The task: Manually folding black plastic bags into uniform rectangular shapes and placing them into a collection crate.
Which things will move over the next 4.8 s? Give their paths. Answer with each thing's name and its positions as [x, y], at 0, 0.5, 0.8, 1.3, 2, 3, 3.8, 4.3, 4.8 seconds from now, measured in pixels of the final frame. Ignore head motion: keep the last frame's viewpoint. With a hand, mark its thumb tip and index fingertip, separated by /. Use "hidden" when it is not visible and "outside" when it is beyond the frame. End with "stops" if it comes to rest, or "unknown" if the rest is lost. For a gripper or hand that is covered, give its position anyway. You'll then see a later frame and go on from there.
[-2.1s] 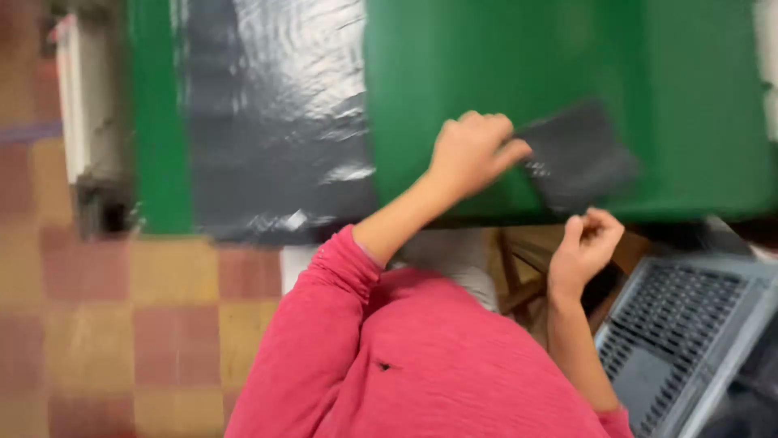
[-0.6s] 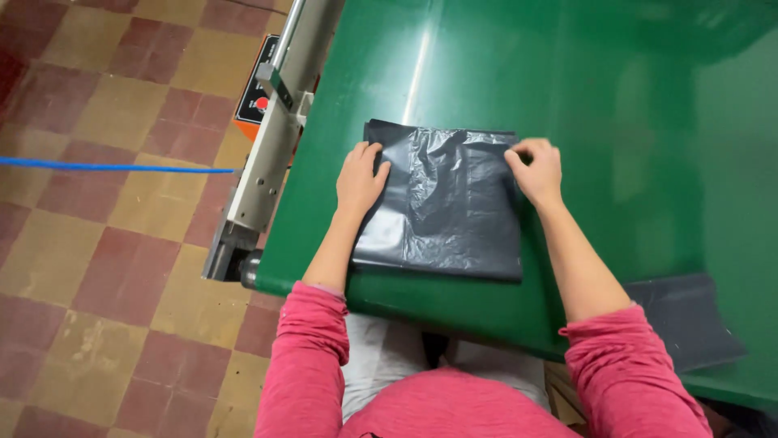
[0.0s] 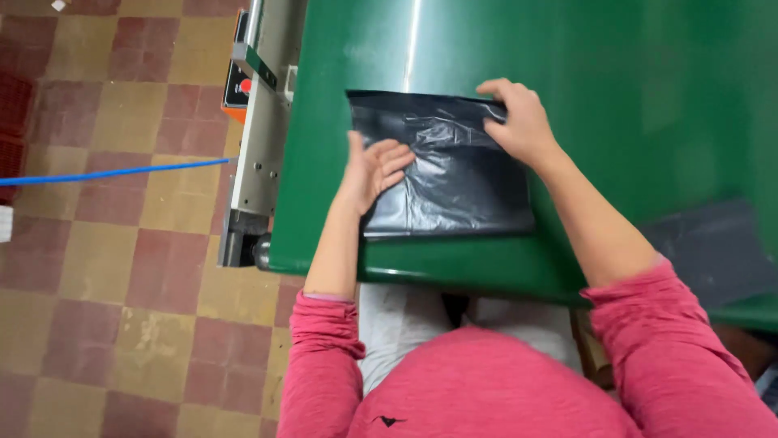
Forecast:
black plastic bag: [712, 253] [712, 253] [712, 253] [712, 253] outside outside hidden hidden hidden
black plastic bag: [442, 165] [432, 200] [460, 203] [514, 201] outside outside hidden hidden hidden
left hand: [360, 132]/[399, 142] [367, 234]/[344, 199] [397, 270]/[390, 264] [460, 164]/[468, 177] outside/[772, 191] outside [703, 388]/[731, 360] [683, 367]/[728, 355] [731, 323]/[735, 306]
right hand: [490, 126]/[489, 103] [504, 227]/[493, 217] [434, 282]/[420, 247] [527, 237]/[515, 223] outside outside outside [722, 368]/[712, 348] outside

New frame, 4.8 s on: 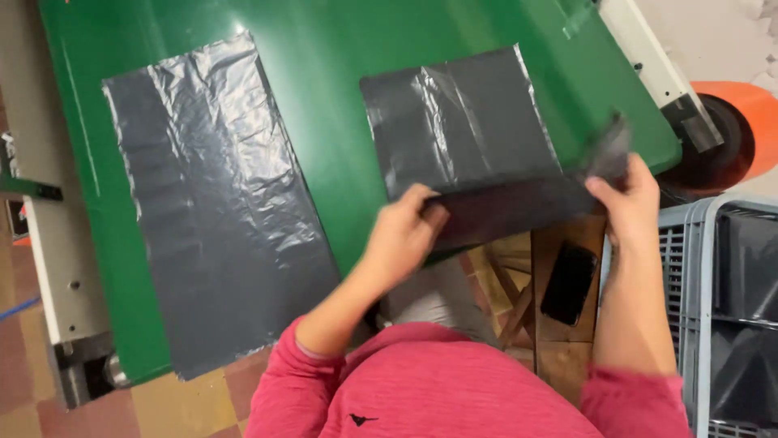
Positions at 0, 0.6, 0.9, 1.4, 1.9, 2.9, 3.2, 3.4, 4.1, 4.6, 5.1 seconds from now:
black plastic bag: [480, 152] [460, 145] [456, 155] [454, 170] [474, 175] [467, 188] [482, 192] [466, 199] stops
black plastic bag: [219, 204] [219, 204] [219, 204] [219, 204] [219, 204] [219, 204] [219, 204] [219, 204] [251, 307] [264, 243] [254, 211]
left hand: [438, 207]/[438, 194] [379, 107]/[366, 101] [436, 142]/[427, 124] [353, 144]/[388, 145] [451, 195]/[430, 150] [436, 175]/[420, 175] [418, 221]/[395, 204] [352, 320]/[327, 283] [219, 416]/[217, 401] [175, 207]/[170, 203] [171, 181]/[158, 176]
right hand: [585, 179]/[600, 156] [499, 82]/[509, 41] [472, 92]/[467, 61] [511, 171]/[509, 162] [453, 178]/[467, 141] [490, 204]/[471, 194] [485, 252]/[500, 235] [373, 311]/[366, 283] [401, 329]/[388, 321] [283, 168]/[283, 162] [284, 166]/[284, 145]

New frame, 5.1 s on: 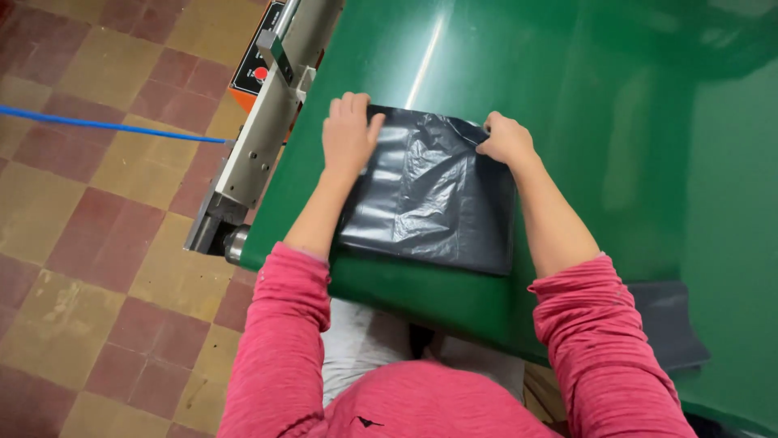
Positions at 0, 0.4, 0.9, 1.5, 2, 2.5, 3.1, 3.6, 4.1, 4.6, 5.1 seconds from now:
black plastic bag: [666, 325] [666, 325] [666, 325] [666, 325] [666, 325] [656, 284] [611, 242] outside hidden hidden hidden
black plastic bag: [430, 189] [412, 210] [417, 281] [466, 259] [536, 332] outside outside outside hidden hidden hidden
black plastic bag: hidden hidden hidden hidden hidden hidden hidden hidden hidden outside [770, 362]
left hand: [386, 125]/[373, 112] [313, 139]/[363, 154] [338, 291]/[331, 284] [419, 214]/[411, 216] [473, 280]/[468, 274] [728, 299]/[717, 280] [709, 304]/[713, 277] outside outside [613, 430]/[646, 406] outside
right hand: [477, 152]/[488, 130] [481, 215]/[480, 211] [394, 318]/[390, 277] [474, 267]/[466, 265] [514, 320]/[542, 297] [760, 370]/outside outside outside outside outside [645, 437]/[660, 432]

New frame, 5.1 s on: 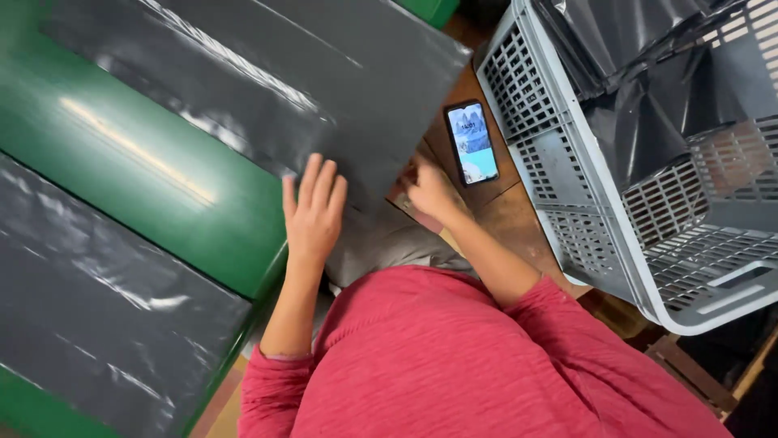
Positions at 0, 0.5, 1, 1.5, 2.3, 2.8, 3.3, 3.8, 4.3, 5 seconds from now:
black plastic bag: [280, 79] [270, 147] [236, 133] [229, 115] [218, 120] [239, 114] [259, 145] [244, 157] [231, 212] [231, 212]
black plastic bag: [103, 310] [103, 310] [103, 310] [103, 310] [103, 310] [103, 310] [103, 310] [103, 310] [130, 318] [205, 285]
left hand: [335, 193]/[333, 172] [265, 297]/[269, 270] [126, 146]/[119, 152] [138, 126]/[129, 127] [144, 173]/[179, 159] [241, 159]/[186, 128] [245, 160]/[259, 182] [228, 168]/[203, 171] [202, 422]/[142, 434] [4, 435]/outside
right hand: [405, 177]/[406, 161] [391, 169]/[405, 139] [290, 91]/[288, 57] [265, 47]/outside [303, 91]/[288, 88] [245, 120]/[234, 71] [306, 197]/[298, 191] [309, 171]/[303, 159] [224, 369]/[183, 386] [124, 257]/[117, 253]

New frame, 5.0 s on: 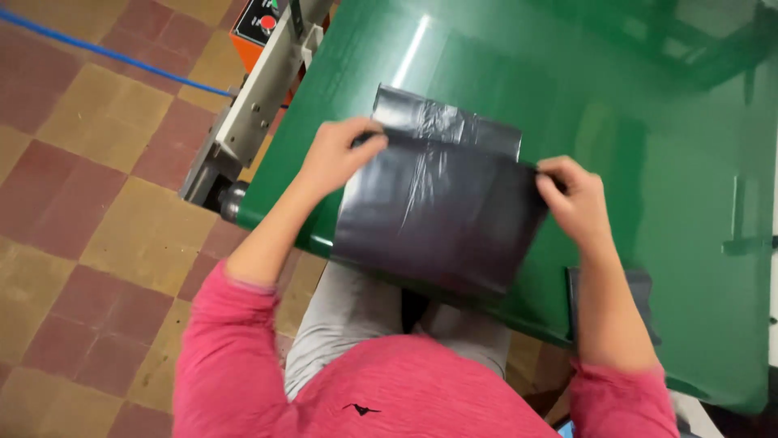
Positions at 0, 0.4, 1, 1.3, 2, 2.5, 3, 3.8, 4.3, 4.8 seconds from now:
black plastic bag: [635, 304] [635, 304] [635, 304] [635, 304] [635, 304] [635, 304] [688, 271] [759, 332] outside hidden
black plastic bag: [438, 201] [432, 177] [429, 168] [422, 172] [426, 204] [457, 192] [665, 261] [698, 303] outside hidden
left hand: [383, 143]/[379, 133] [398, 97]/[387, 95] [393, 111]/[398, 133] [322, 108]/[365, 127] [389, 222]/[385, 223] [448, 164]/[431, 153] [648, 223]/[644, 206] [723, 304]/[758, 297] [613, 314]/[634, 303] [547, 327]/[561, 299]
right hand: [541, 179]/[540, 170] [484, 135]/[493, 109] [474, 131]/[482, 115] [478, 197]/[475, 188] [391, 262]/[389, 238] [475, 212]/[466, 202] [670, 283]/[737, 287] [727, 320]/outside outside outside

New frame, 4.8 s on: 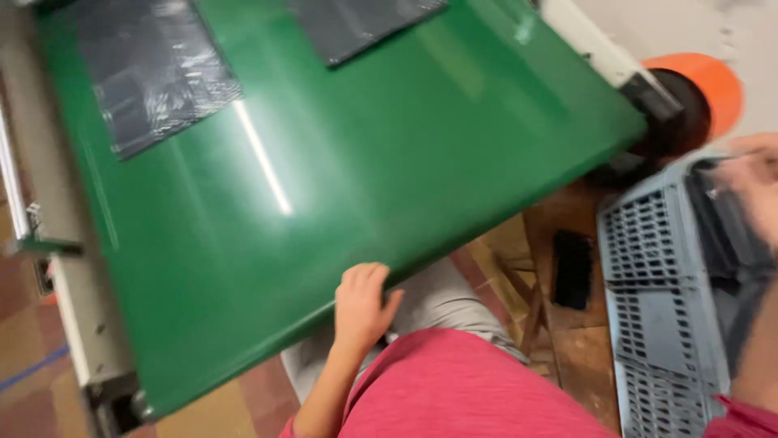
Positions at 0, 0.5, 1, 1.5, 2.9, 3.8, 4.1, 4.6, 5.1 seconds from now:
black plastic bag: [362, 22] [362, 22] [460, 172] [440, 150] [455, 175] [466, 192] [468, 216] stops
black plastic bag: [156, 67] [156, 67] [156, 67] [156, 67] [156, 67] [156, 67] [156, 67] [219, 289] [248, 300]
left hand: [399, 294]/[385, 268] [414, 283]/[415, 235] [431, 282]/[447, 258] [363, 123]/[355, 124] [412, 229]/[405, 204] [427, 188]/[404, 195] [396, 302]/[363, 267] [206, 406]/[191, 391] [180, 364]/[173, 351]
right hand: [729, 169]/[733, 160] [501, 232]/[492, 236] [598, 221]/[626, 192] [489, 109]/[502, 93] [505, 196]/[495, 172] [488, 218]/[485, 209] [417, 301]/[423, 277] [290, 381]/[259, 382] [341, 282]/[333, 267]

